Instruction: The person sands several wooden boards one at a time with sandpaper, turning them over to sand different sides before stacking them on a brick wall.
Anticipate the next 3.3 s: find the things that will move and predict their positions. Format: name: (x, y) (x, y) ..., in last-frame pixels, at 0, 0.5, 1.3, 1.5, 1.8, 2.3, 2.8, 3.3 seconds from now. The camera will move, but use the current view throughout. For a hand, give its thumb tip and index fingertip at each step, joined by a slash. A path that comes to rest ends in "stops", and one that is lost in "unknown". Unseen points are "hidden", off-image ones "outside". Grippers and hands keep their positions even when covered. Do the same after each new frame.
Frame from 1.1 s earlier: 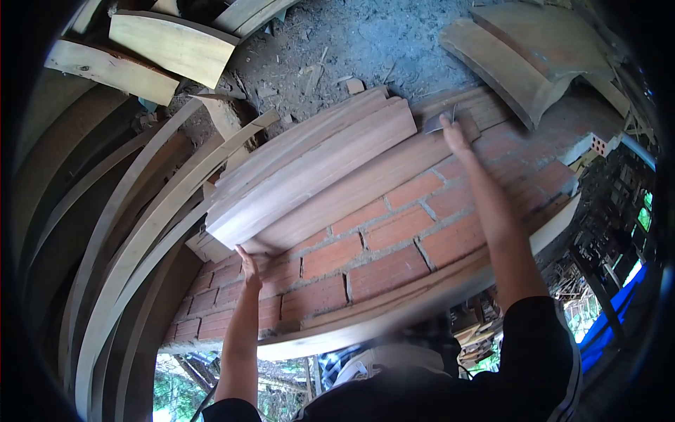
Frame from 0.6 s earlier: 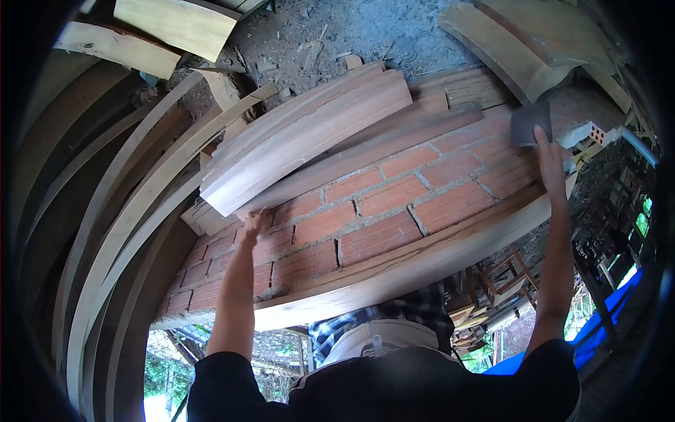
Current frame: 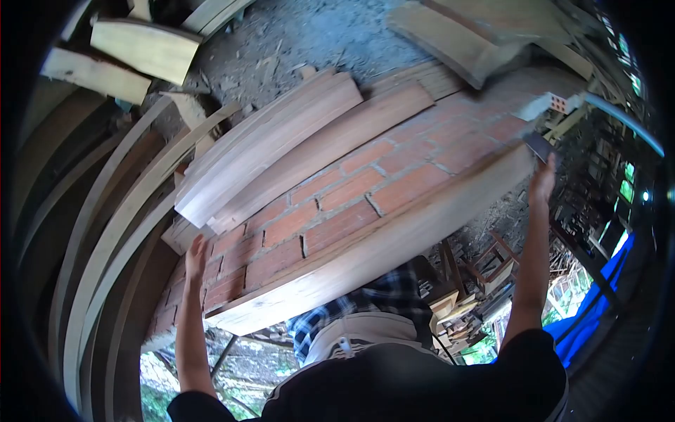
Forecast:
dark sandpaper sheet: (538, 146) (530, 133) (530, 81) (477, 57) (454, 78) (409, 89) (394, 75) (368, 89)
long pale wooden board: (392, 246) (378, 239) (315, 204) (305, 168) (311, 172) (303, 160) (306, 159) (305, 166)
left hand: (211, 244)/(207, 238) (243, 330)/(233, 328) (157, 313)/(165, 301) (160, 270)/(176, 258) (199, 247)/(205, 251) (214, 240)/(196, 238) (231, 232)/(205, 224) (201, 237)/(193, 234)
right hand: (553, 155)/(543, 148) (535, 141)/(522, 139) (540, 87)/(525, 83) (490, 61)/(479, 62) (459, 75)/(453, 81) (410, 80)/(418, 85) (391, 71)/(399, 72) (366, 81)/(375, 86)

